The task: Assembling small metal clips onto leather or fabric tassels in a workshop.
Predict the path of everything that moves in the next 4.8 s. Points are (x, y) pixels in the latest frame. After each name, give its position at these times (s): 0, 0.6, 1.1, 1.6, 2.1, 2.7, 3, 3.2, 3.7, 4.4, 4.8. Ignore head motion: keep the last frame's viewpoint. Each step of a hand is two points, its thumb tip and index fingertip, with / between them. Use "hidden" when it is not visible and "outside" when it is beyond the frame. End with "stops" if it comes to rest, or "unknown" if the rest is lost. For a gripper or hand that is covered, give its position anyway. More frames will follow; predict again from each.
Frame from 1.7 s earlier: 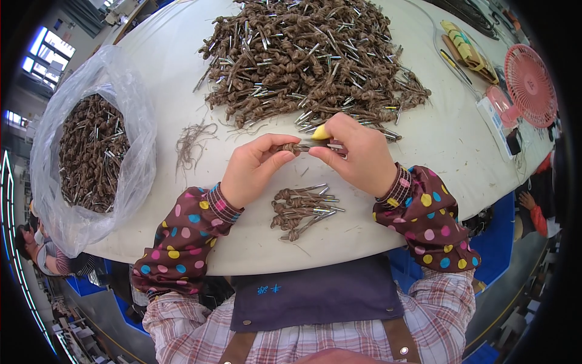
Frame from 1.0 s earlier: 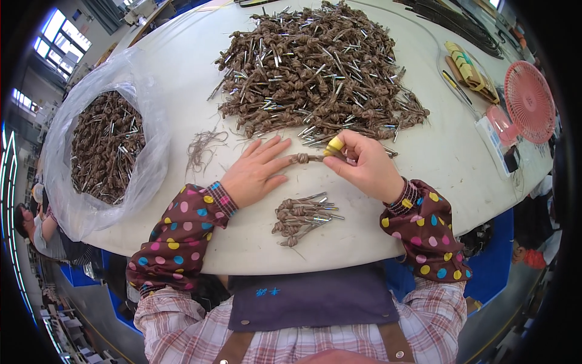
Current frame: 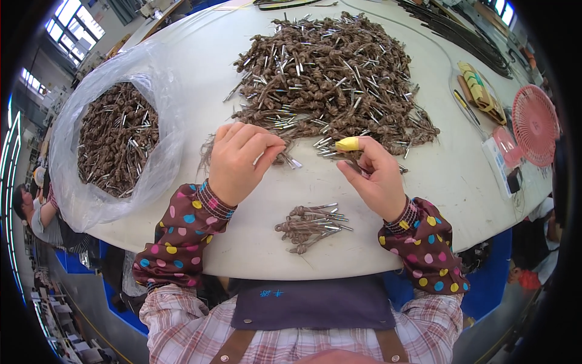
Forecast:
pink-handled thread snips: (351, 157) (339, 155) (309, 138) hidden hidden hidden hidden hidden (349, 145) (334, 144) (328, 139)
brown knotted cord with metal tips: hidden hidden hidden hidden hidden (335, 151) (337, 147) (331, 133) (321, 144) (307, 132) (303, 131)
brown knotted cord with metal tips: (282, 156) (290, 156) (271, 159) (277, 163) (289, 169) (307, 172) stops
left hand: (275, 143)/(273, 140) (283, 147)/(274, 127) (259, 161)/(260, 148) (265, 173)/(269, 158) (273, 179)/(282, 165) (312, 160)/(320, 145) (328, 170)/(322, 123) (295, 153)/(298, 149) (303, 145)/(310, 135) (288, 131)/(299, 125) (287, 130)/(298, 124)
right hand: (340, 168)/(344, 149) (326, 164)/(336, 134) (310, 144)/(308, 126) (278, 138)/(273, 133) (305, 144)/(302, 135) (352, 152)/(348, 132) (348, 149)/(345, 143) (343, 138)/(340, 133) (341, 155)/(341, 131) (316, 151)/(329, 137) (312, 147)/(326, 135)

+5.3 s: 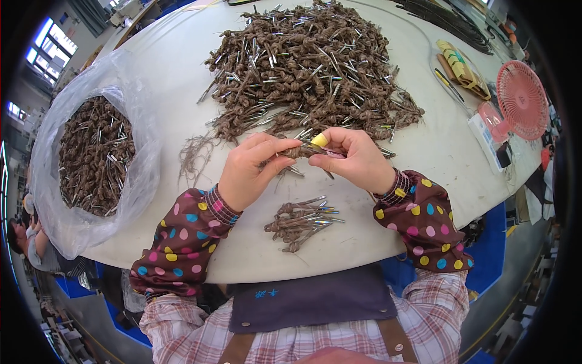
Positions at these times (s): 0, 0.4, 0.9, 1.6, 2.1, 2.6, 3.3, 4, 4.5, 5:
pink-handled thread snips: (327, 152) (329, 147) (328, 143) (326, 142) (329, 147) (316, 155) (307, 151) (300, 155) (330, 151) (317, 161)
brown knotted cord with metal tips: (302, 151) (304, 147) (295, 149) (293, 147) (301, 142) (292, 152) (288, 156) (288, 160) (293, 155) (298, 171)
left hand: (286, 163)/(295, 142) (279, 148)/(283, 141) (277, 149)/(277, 144) (279, 145)/(276, 145) (275, 148)/(284, 130) (278, 148)/(279, 146) (280, 154)/(278, 148) (281, 157)/(282, 152) (262, 135)/(259, 135) (285, 178)/(285, 171)
right hand: (312, 161)/(311, 149) (313, 156)/(314, 152) (311, 149)/(324, 136) (308, 154)/(321, 131) (311, 150)/(313, 150) (305, 162)/(309, 162) (299, 159)/(319, 145) (299, 165)/(315, 148) (314, 159)/(325, 151) (308, 173)/(319, 160)

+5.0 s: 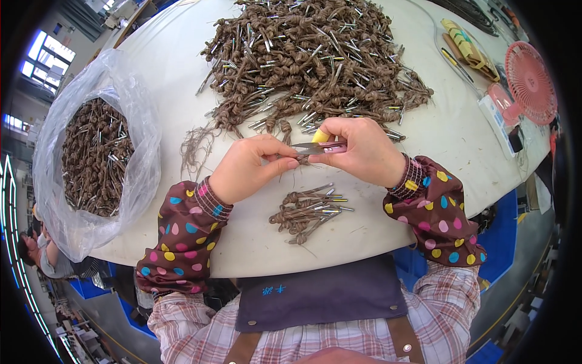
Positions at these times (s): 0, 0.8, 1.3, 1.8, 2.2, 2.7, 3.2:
pink-handled thread snips: (323, 147) (331, 138) (327, 151) (327, 151) (337, 133) (341, 122) (336, 129)
brown knotted cord with metal tips: (303, 158) (300, 169) (291, 149) (292, 152) (292, 152) (314, 155) (310, 162)
left hand: (289, 165)/(290, 158) (297, 160)/(301, 164) (283, 141)/(286, 140) (287, 145)/(288, 143) (289, 143)/(289, 146) (260, 125)/(263, 123) (298, 164)/(304, 151)
right hand: (314, 159)/(325, 146) (315, 153)/(318, 138) (311, 156)/(328, 147) (309, 157)/(326, 148) (321, 146)/(329, 133) (319, 136)/(320, 129) (317, 146)/(314, 137)

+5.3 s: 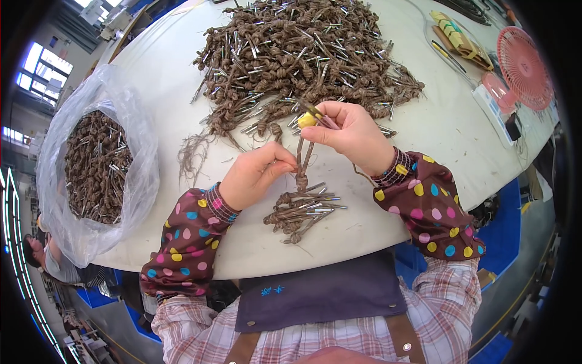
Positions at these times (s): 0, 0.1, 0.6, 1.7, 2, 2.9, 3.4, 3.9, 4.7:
pink-handled thread snips: (320, 116) (339, 97) (337, 104) (330, 113) (305, 164) (319, 128) (314, 130) (303, 132) (320, 125)
brown knotted cord with metal tips: (302, 168) (313, 148) (305, 146) (308, 158) (307, 208) (322, 232) stops
brown knotted cord with metal tips: (270, 150) (270, 150) (270, 150) (270, 150) (260, 148) (287, 131) stops
left hand: (287, 164)/(288, 163) (252, 144)/(253, 139) (290, 164)/(290, 150) (214, 131)/(212, 120) (257, 157)/(256, 143) (264, 132)/(272, 124) (270, 130)/(270, 128) (276, 136)/(274, 131) (271, 131)/(272, 128)
right hand: (304, 129)/(304, 120) (318, 114)/(317, 109) (315, 113)/(315, 105) (305, 125)/(315, 121) (295, 182)/(304, 170) (304, 140)/(304, 129) (304, 132)/(311, 119) (301, 138)/(321, 129) (304, 140)/(316, 115)

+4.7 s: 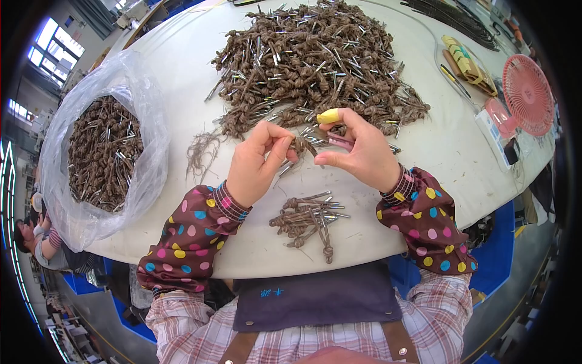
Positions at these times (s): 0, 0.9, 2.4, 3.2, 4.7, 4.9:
pink-handled thread snips: (333, 139) (326, 133) (325, 155) stops
brown knotted cord with metal tips: (302, 145) (310, 147) (302, 150) (304, 141) (299, 161) (302, 163)
right hand: (317, 152)/(330, 130) (314, 146)/(316, 150) (312, 162)/(323, 146) (324, 155)/(328, 141) (311, 161)/(327, 145) (312, 157)/(328, 147)

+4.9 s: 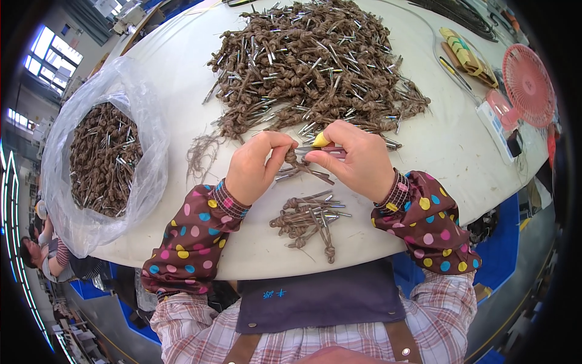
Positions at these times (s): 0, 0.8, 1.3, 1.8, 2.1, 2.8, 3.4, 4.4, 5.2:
pink-handled thread snips: (323, 150) (317, 163) (321, 155) (330, 134) (326, 151) (310, 152) (336, 129) (311, 146) (348, 122)
brown knotted cord with metal tips: (298, 163) (294, 157) (296, 140) (293, 146) (294, 148) (299, 152) (296, 149) (297, 157) (298, 143)
left hand: (283, 144)/(286, 140) (277, 139)/(277, 135) (285, 149)/(289, 127) (293, 157)/(287, 139) (295, 159)/(286, 141) (296, 163)/(290, 147) (293, 163)/(285, 144) (294, 159)/(290, 149) (296, 157)/(286, 142)
right hand: (309, 156)/(326, 145) (306, 172)/(309, 157) (317, 159)/(319, 145) (314, 147)/(327, 124) (317, 156)/(327, 141) (326, 158)/(330, 158) (320, 140)/(334, 125) (309, 155)/(311, 124) (336, 127)/(338, 105)

